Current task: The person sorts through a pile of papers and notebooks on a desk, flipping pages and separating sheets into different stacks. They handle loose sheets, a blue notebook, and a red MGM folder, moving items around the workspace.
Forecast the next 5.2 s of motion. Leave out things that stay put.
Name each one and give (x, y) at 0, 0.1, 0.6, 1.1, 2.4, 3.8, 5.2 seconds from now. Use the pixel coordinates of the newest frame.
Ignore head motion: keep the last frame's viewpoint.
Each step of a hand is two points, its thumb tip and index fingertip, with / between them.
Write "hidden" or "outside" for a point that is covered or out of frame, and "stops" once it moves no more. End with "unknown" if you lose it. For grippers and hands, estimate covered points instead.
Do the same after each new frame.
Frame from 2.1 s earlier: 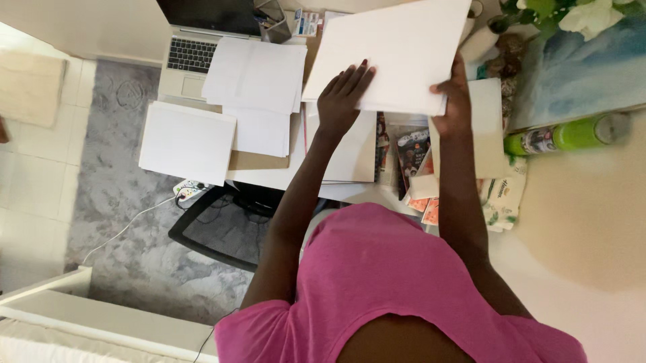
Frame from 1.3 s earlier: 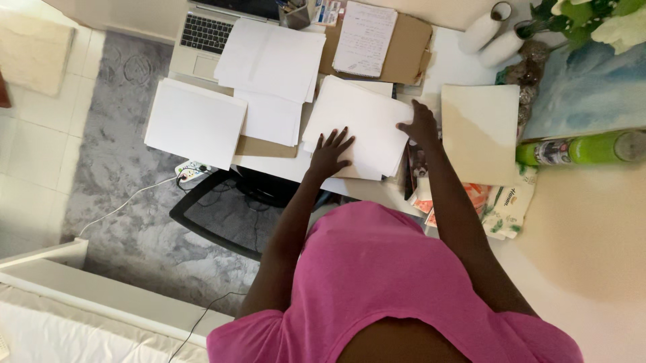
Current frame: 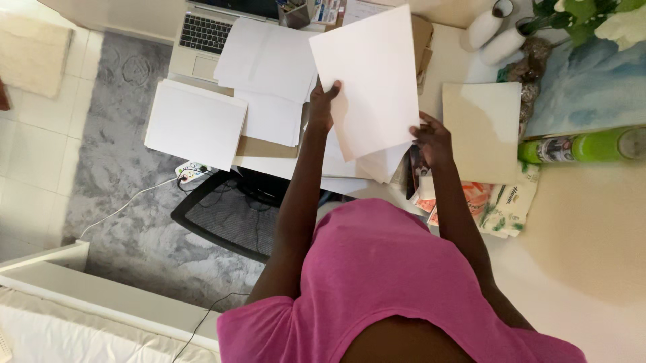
cream paper sheet: (369, 83) (367, 85) (368, 77) (472, 102) (495, 114) (494, 121) (494, 121)
white paper sheet: hidden hidden hidden (363, 119) (363, 119) (387, 74) (394, 84)
left hand: (338, 80)/(336, 70) (339, 80)/(337, 74) (341, 102)/(336, 87) (429, 127)/(433, 113) (447, 129)/(447, 113) (346, 82)/(349, 81) (354, 104)/(347, 88)
right hand: (414, 131)/(416, 116) (403, 134)/(404, 126) (402, 126)/(408, 106) (504, 146)/(516, 122) (500, 131)/(527, 116) (434, 109)/(437, 103) (420, 124)/(422, 117)

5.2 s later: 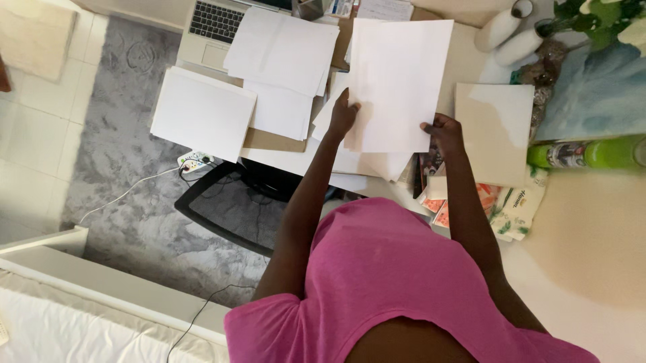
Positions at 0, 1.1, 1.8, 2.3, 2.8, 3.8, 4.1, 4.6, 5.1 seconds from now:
white paper sheet: (398, 86) (311, 109) (247, 63) (261, 58) (248, 78) (253, 109) (286, 102) (298, 72) (295, 70)
stack of white sheets: (281, 52) (281, 52) (281, 52) (281, 52) (281, 52) outside outside outside outside
left hand: (357, 104)/(350, 88) (290, 125)/(289, 119) (246, 100)/(237, 91) (258, 93)/(249, 85) (252, 113)/(238, 106) (241, 135)/(237, 129) (254, 115)/(250, 105) (262, 74)/(255, 60) (291, 63)/(263, 47)
right hand: (422, 127)/(424, 120) (347, 130)/(344, 120) (406, 122)/(407, 114) (392, 113)/(390, 109) (327, 57)/(333, 55) (325, 14)/(323, 12) outside (368, 2)/(365, 3) (371, 10)/(370, 9)

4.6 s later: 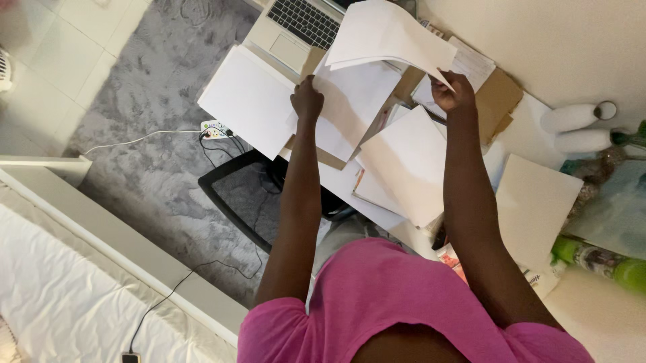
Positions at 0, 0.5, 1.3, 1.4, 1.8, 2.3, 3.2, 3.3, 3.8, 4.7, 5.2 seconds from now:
white paper sheet: (351, 106) (353, 108) (328, 141) stops
stack of white sheets: (389, 38) (395, 46) (375, 62) (368, 73) (366, 73) (370, 103) stops
cream paper sheet: hidden hidden hidden hidden hidden (405, 170) (426, 173) (425, 174) (512, 162) (380, 154) (384, 148)
white paper sheet: hidden hidden hidden hidden hidden hidden hidden hidden (420, 178) (441, 175) (470, 152)
left hand: (314, 92)/(313, 76) (348, 95)/(328, 71) (333, 103)/(331, 95) (316, 92)/(324, 86) (329, 77)/(323, 74) (344, 106)/(332, 96) (388, 202)/(403, 174) (389, 207)/(403, 175) (378, 175)/(368, 165) (355, 164)/(350, 149) (358, 160)/(355, 145)
right hand: (444, 66)/(440, 66) (444, 75)/(442, 73) (412, 89)/(410, 77) (402, 94)/(405, 79) (398, 96)/(406, 83) (421, 107)/(425, 101) (474, 199)/(482, 199) (477, 200)/(485, 201) (528, 208)/(539, 200) (459, 188)/(471, 188) (495, 184)/(497, 177)

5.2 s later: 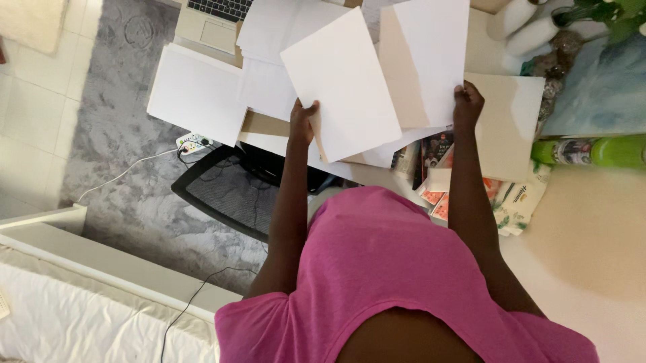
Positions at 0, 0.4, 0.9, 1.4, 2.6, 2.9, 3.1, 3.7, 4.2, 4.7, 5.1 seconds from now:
cream paper sheet: (341, 86) (355, 85) (343, 110) (329, 119) (299, 110) (311, 102) (329, 98) (342, 84) (281, 115) (341, 119) (345, 114)
white paper sheet: (424, 63) (395, 47) hidden hidden hidden hidden hidden hidden hidden hidden hidden
white paper sheet: hidden hidden (415, 80) (397, 86) (419, 74) (450, 48) (408, 60) (378, 54) hidden hidden hidden
printed certificate sheet: hidden hidden hidden hidden hidden (395, 87) (395, 87) (420, 77) (326, 94) hidden hidden
left hand: (317, 103)/(312, 91) (321, 91)/(317, 86) (321, 113)/(319, 108) (310, 123)/(308, 120) (287, 113)/(294, 104) (292, 109)/(301, 96) (306, 103)/(314, 93) (319, 95)/(323, 83) (295, 108)/(298, 100) (319, 116)/(312, 107) (327, 129)/(323, 119)
right hand: (456, 84)/(456, 77) (396, 109)/(389, 103) (394, 109)/(392, 103) (437, 91)/(446, 90) (459, 86)/(462, 83) (485, 73)/(486, 68) (450, 71)/(453, 66) (444, 88)/(452, 86) (372, 123)/(375, 115) (415, 108)/(442, 95) (435, 102)/(450, 89)

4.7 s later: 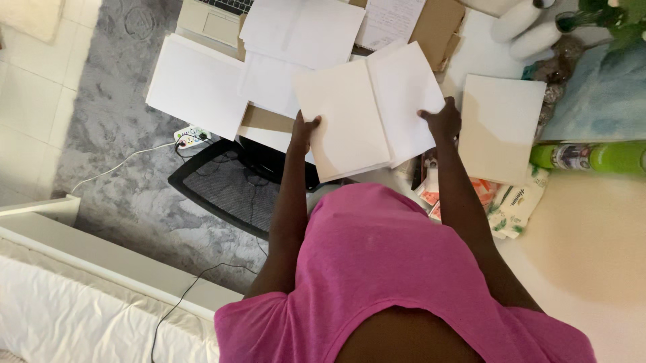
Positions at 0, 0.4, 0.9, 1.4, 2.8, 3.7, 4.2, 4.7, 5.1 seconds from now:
cream paper sheet: (343, 119) (347, 114) (334, 101) (290, 109) (243, 139) (317, 90) (378, 72) (420, 60) (421, 61)
white paper sheet: (409, 101) (413, 98) (371, 91) hidden hidden hidden hidden hidden hidden
white paper sheet: hidden hidden (413, 88) (396, 96) (290, 13) (300, 26) stops
left hand: (321, 116)/(314, 106) (328, 129)/(325, 118) (314, 111)/(314, 103) (274, 130)/(273, 118) (234, 154)/(235, 142) (295, 102)/(293, 94) (354, 78)/(358, 69) (381, 65)/(381, 57) (382, 78)/(377, 74)
right hand: (417, 112)/(444, 100) (438, 107)/(453, 94) (384, 117)/(379, 109) (431, 98)/(442, 94) (314, 53)/(302, 41) (367, 69)/(337, 82) (419, 87)/(418, 57) (432, 80)/(445, 64) (427, 85)/(440, 68)

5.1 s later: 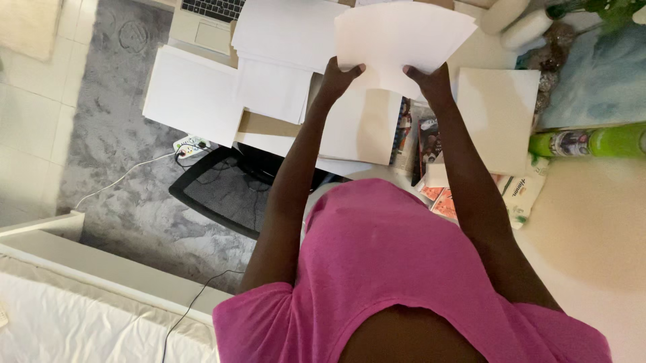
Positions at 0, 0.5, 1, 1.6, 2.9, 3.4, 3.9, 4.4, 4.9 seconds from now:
stack of white sheets: hidden hidden hidden hidden outside outside outside (291, 13) (283, 28)
cream paper sheet: (399, 46) (381, 46) (347, 59) (247, 105) (235, 98) (263, 44) (259, 28) (263, 61) (263, 61)
white paper sheet: (288, 32) (288, 32) (288, 32) (288, 32) outside outside outside (291, 13) (283, 28)
left hand: (362, 67)/(357, 64) (356, 80)/(344, 69) (337, 94)/(325, 77) (252, 131)/(242, 123) (233, 122)/(223, 114) (256, 64)/(251, 54) (255, 42)/(234, 30) (244, 54)/(246, 57) (307, 105)/(303, 101)
right hand: (405, 70)/(418, 52) (398, 82)/(400, 77) (377, 103)/(378, 93) (309, 135)/(304, 127) (333, 14)/(330, 15) (338, 6)/(333, 4) (331, 16)/(330, 16) (324, 58)/(329, 51) (389, 101)/(395, 87)

